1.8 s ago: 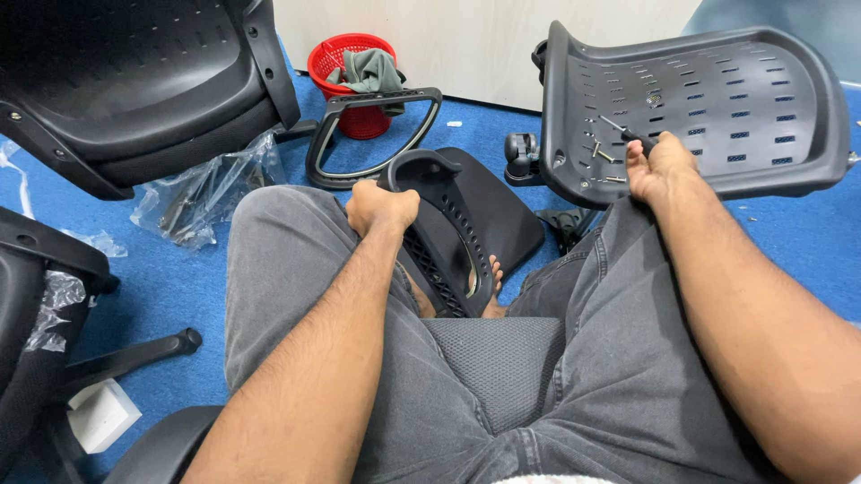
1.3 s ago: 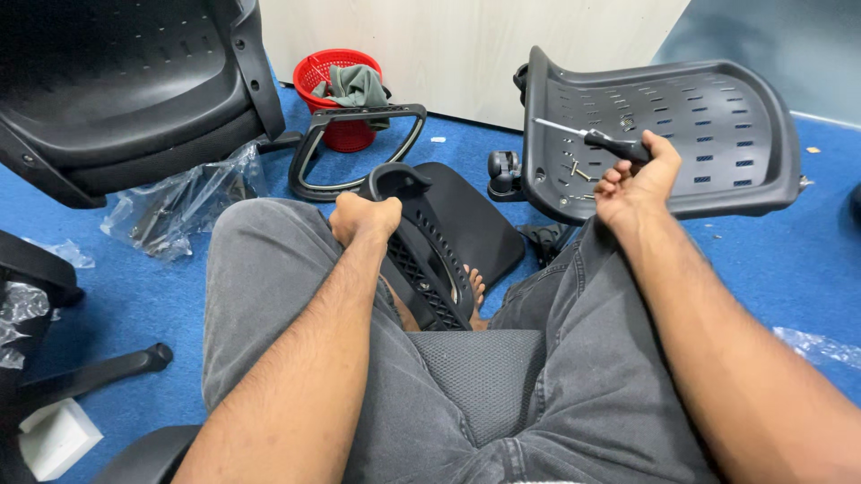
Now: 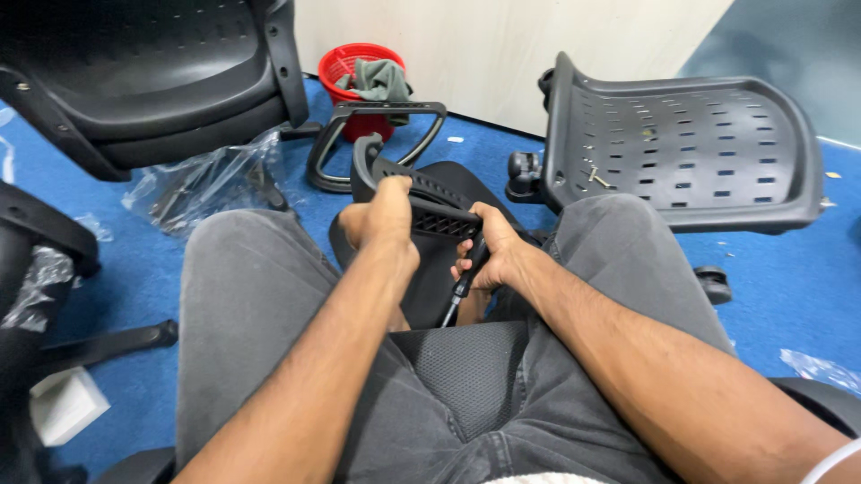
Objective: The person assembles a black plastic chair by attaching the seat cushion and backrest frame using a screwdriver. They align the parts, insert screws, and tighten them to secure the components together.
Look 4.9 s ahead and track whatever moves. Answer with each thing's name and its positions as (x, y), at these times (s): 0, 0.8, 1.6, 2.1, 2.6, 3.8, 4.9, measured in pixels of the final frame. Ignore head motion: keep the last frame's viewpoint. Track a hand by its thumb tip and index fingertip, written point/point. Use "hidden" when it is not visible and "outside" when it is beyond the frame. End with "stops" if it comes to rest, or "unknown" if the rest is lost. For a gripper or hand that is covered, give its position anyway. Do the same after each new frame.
black-handled screwdriver: (464, 280) (524, 263) (515, 278) (516, 279) (513, 280) (472, 302) (441, 215)
black plastic loop armrest: (420, 199) (449, 210) (452, 220) (457, 224) (460, 227) (418, 232) (420, 247)
left hand: (404, 177)/(397, 196) (414, 177)/(412, 183) (436, 178)/(434, 194) (441, 183)/(439, 195) (437, 199)/(437, 200) (424, 245)/(422, 249) (367, 206)/(361, 212)
right hand: (466, 210)/(468, 232) (496, 184)/(497, 221) (486, 205)/(481, 240) (489, 213)/(488, 245) (492, 208)/(485, 241) (451, 272)/(452, 282) (446, 218)/(443, 225)

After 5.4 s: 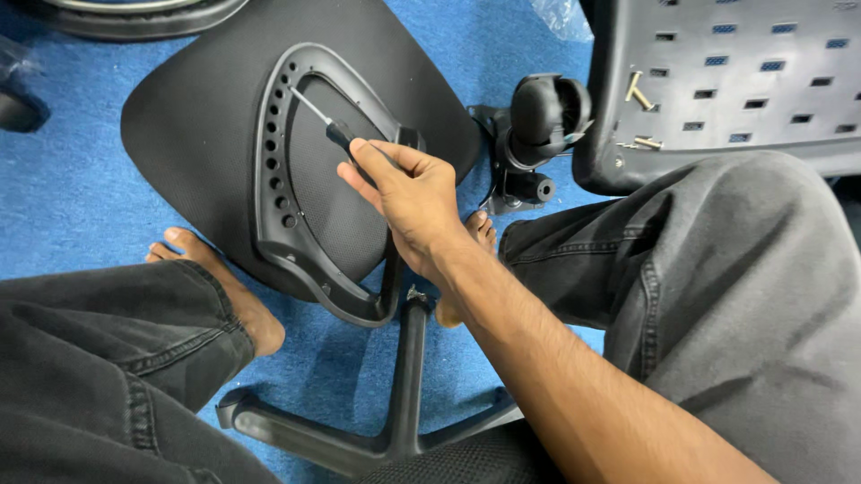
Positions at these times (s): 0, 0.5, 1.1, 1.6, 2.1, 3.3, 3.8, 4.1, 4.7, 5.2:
black-handled screwdriver: (338, 133) (350, 162) (197, 366) hidden outside hidden hidden hidden hidden hidden
black loop armrest with grey trim: (134, 16) outside hidden hidden hidden hidden hidden hidden hidden hidden
left hand: (226, 58)/(207, 64) (223, 23)/(189, 8) unknown
right hand: (360, 146)/(353, 153) (374, 170)/(362, 174) (330, 399)/(246, 388) unknown

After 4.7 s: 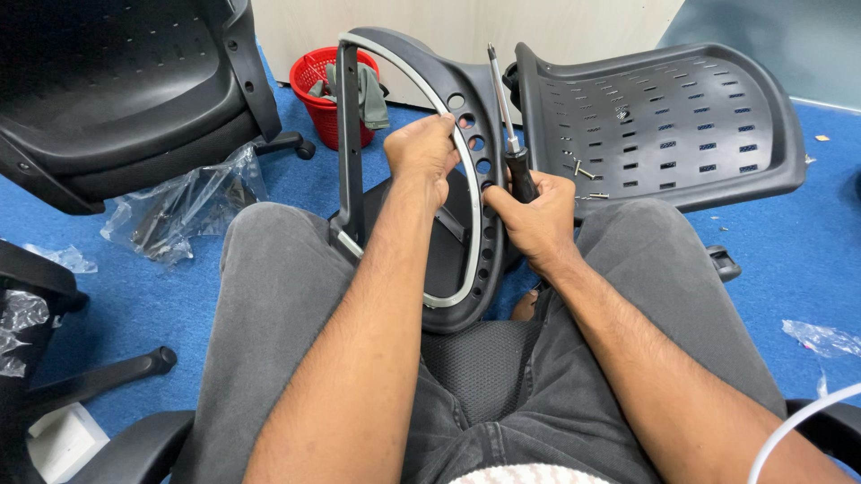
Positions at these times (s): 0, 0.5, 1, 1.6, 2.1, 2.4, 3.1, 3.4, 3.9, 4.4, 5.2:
black-handled screwdriver: (515, 155) (516, 154) (470, 174) (452, 223) (451, 242) (448, 249) (490, 141) (491, 166) (481, 203) (482, 203) (579, 176)
black loop armrest with grey trim: (420, 179) (424, 183) (458, 170) (426, 168) (472, 131) (463, 125) (433, 115) (422, 134) (426, 173) (417, 184) (400, 194)
left hand: (451, 117)/(456, 118) (444, 118)/(447, 121) (435, 109)/(442, 112) (385, 125)/(406, 108) (422, 150)/(427, 147) (443, 185)/(430, 186) (408, 183)/(401, 162) (405, 175)/(391, 171) (413, 187)/(402, 188) (401, 200)/(390, 201) (388, 204)/(379, 201)
right hand: (489, 191)/(494, 200) (479, 195)/(494, 203) (446, 217)/(467, 170) (437, 290)/(455, 260) (467, 276)/(482, 250) (462, 282)/(483, 253) (481, 177)/(475, 190) (487, 189)/(488, 205) (482, 220)/(488, 241) (488, 227)/(487, 242) (566, 194)/(579, 201)

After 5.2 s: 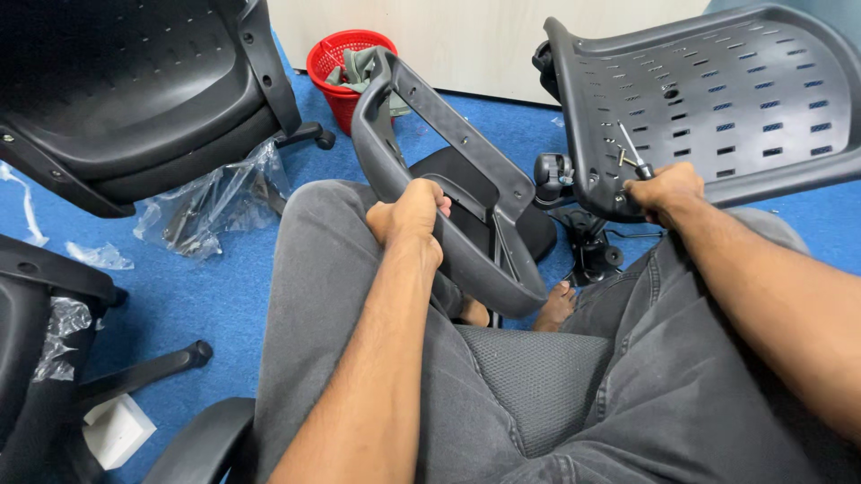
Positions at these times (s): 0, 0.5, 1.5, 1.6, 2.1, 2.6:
black-handled screwdriver: (642, 167) (635, 171) (463, 172) (463, 182) (493, 173) (517, 172)
black loop armrest with grey trim: (448, 186) (452, 193) (451, 148) (460, 151) (489, 148) (505, 142)
left hand: (435, 196)/(426, 193) (438, 200)/(430, 197) (418, 188)/(419, 169) (421, 187)/(422, 168) (453, 180)/(452, 161) (462, 178)/(464, 159)
right hand: (625, 186)/(640, 194) (630, 194)/(646, 204) (453, 201)/(473, 221) (452, 211)/(474, 230) (477, 203)/(499, 226) (488, 203)/(511, 214)

